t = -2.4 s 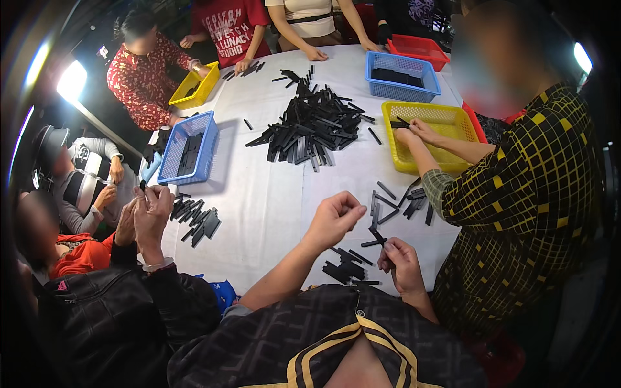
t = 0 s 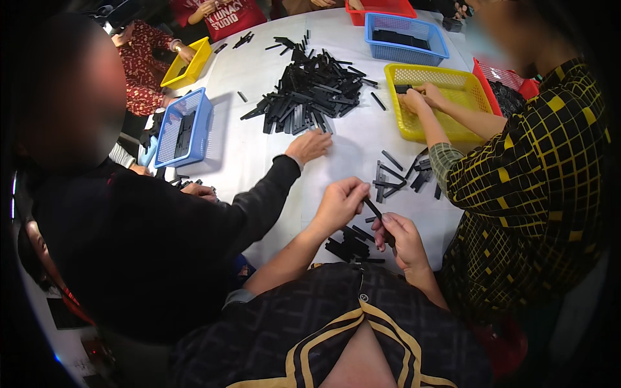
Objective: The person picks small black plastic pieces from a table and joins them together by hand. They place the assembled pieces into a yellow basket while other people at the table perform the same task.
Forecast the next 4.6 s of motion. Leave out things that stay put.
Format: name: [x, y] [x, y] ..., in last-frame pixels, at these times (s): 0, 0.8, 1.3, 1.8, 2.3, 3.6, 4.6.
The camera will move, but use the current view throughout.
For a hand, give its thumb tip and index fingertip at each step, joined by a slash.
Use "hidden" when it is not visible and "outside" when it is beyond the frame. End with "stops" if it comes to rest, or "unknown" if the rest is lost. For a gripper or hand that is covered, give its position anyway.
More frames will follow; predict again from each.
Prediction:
black plastic stick: [374, 210] [374, 203] [388, 210] [401, 216] [401, 222] [400, 222] [408, 223]
left hand: [366, 183]/[366, 197] [366, 179]/[367, 192] [381, 209]/[374, 217] [394, 227]/[386, 234] [393, 234]/[386, 238] [391, 234]/[385, 238] [390, 226]/[385, 231]
right hand: [388, 212]/[378, 228] [389, 206]/[376, 219] [399, 200]/[393, 216] [425, 198]/[402, 208] [413, 203]/[399, 215] [407, 205]/[397, 217] [423, 200]/[412, 213]

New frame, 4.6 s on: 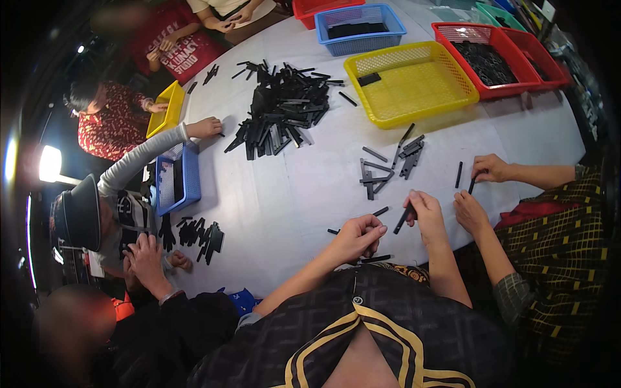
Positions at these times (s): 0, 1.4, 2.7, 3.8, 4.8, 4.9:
black plastic stick: [402, 219] [422, 187] [422, 187] [422, 187] hidden hidden
black plastic stick: hidden [358, 176] [357, 221] [357, 227] stops
left hand: [384, 228]/[381, 233] [367, 190]/[367, 192] [352, 208]/[360, 214] [334, 200]/[350, 215] [350, 209]/[350, 225] [348, 211]/[348, 226]
right hand: [412, 191]/[405, 207] [373, 191]/[367, 198] [365, 225]/[362, 240] [366, 235]/[373, 233] [361, 227]/[362, 247] [364, 233]/[368, 250]

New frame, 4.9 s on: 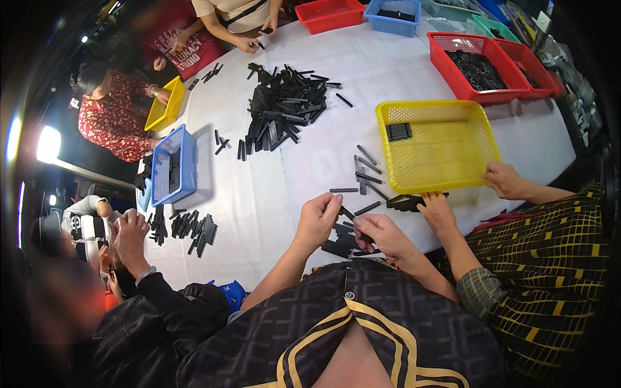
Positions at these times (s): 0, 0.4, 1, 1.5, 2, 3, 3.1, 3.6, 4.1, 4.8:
black plastic stick: [349, 215] [392, 212] [399, 170] [399, 173] [399, 173] hidden hidden hidden hidden hidden
black plastic stick: [343, 190] [343, 190] [341, 190] [343, 190] [347, 168] [347, 168] [347, 168] [347, 168] [347, 168] hidden
left hand: [342, 199]/[341, 214] [348, 208]/[342, 217] [337, 198]/[331, 187] [337, 190]/[335, 180] [308, 162]/[299, 154] [313, 174]/[307, 171] [304, 171]/[300, 167] [294, 148]/[296, 146] [317, 155]/[313, 146] [312, 120]/[309, 107]
right hand: [357, 219]/[359, 236] [398, 220]/[397, 232] [402, 179]/[403, 184] [403, 176]/[411, 164] [357, 202]/[365, 173] [351, 213]/[343, 197] [349, 232]/[341, 216] [342, 244]/[329, 233] [325, 213]/[321, 191] [356, 162]/[369, 147]

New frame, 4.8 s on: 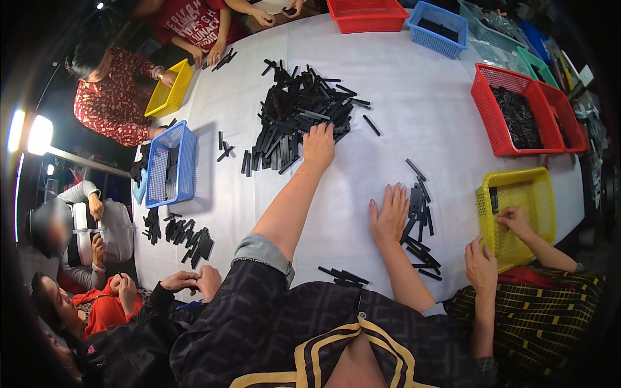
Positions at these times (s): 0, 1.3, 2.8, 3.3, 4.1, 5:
black plastic stick: hidden [353, 249] [371, 290] [355, 270] [365, 282] [365, 277]
left hand: [332, 141]/[330, 125] [366, 247]/[359, 246] [362, 258]/[366, 273] [350, 239]/[350, 255] [363, 250]/[361, 267] [353, 243]/[361, 263]
right hand: [374, 203]/[392, 187] [364, 247]/[359, 255] [375, 276]/[371, 297] [381, 275]/[373, 298] [373, 275]/[368, 300] [372, 276]/[374, 300]

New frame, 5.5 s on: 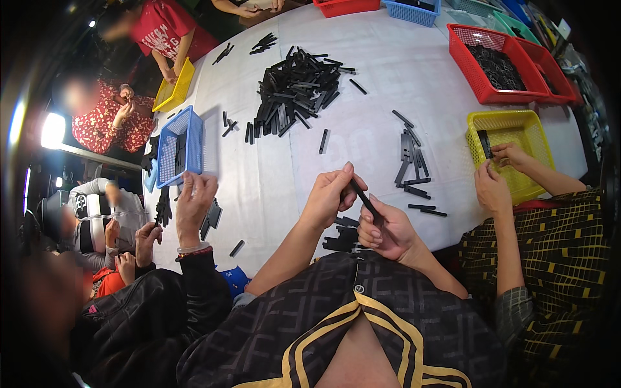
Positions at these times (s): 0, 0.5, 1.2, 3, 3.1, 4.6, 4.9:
black plastic stick: [366, 201] [370, 208] [371, 194] [375, 202] [384, 197] [442, 176] [442, 176]
black plastic stick: [323, 141] [323, 141] [323, 141] [323, 141] [323, 141] [373, 198] [377, 215]
left hand: [347, 164]/[363, 186] [356, 171]/[364, 193] [348, 165]/[367, 186] [358, 179]/[366, 194] [356, 178]/[363, 192] [371, 176]/[373, 194] [374, 184]/[372, 194]
right hand: [374, 196]/[372, 219] [374, 199]/[374, 221] [381, 195]/[382, 216] [383, 198]/[381, 220] [392, 194]/[387, 213] [377, 206]/[372, 222] [381, 203]/[379, 223]

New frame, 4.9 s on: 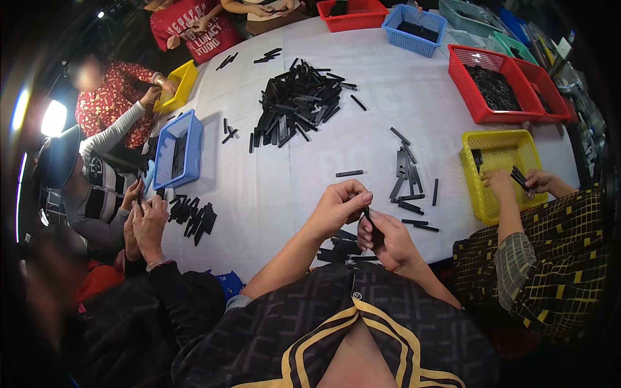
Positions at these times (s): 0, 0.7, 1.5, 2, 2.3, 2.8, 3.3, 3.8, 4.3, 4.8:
black plastic stick: [371, 221] [361, 205] [366, 203] [450, 191] [448, 196] stops
black plastic stick: [349, 174] [349, 174] [349, 174] [348, 173] [374, 181] hidden hidden hidden hidden hidden
small bunch of black plastic sticks: hidden hidden hidden hidden hidden hidden [322, 108] [334, 145] [307, 159] [307, 159]
black plastic stick: hidden hidden hidden hidden hidden hidden hidden [358, 118] [358, 118] [359, 136]
left hand: [368, 190]/[366, 201] [354, 179]/[350, 191] [357, 177]/[358, 189] [340, 183]/[335, 171] [364, 188]/[362, 185] [311, 147]/[304, 140] [334, 120]/[325, 104] [329, 154]/[325, 148] [353, 151]/[353, 133] [351, 147]/[352, 142]
right hand: [374, 210]/[372, 230] [372, 210]/[367, 229] [381, 203]/[378, 222] [452, 199]/[448, 209] [450, 198]/[460, 194] [355, 222]/[359, 199] stops

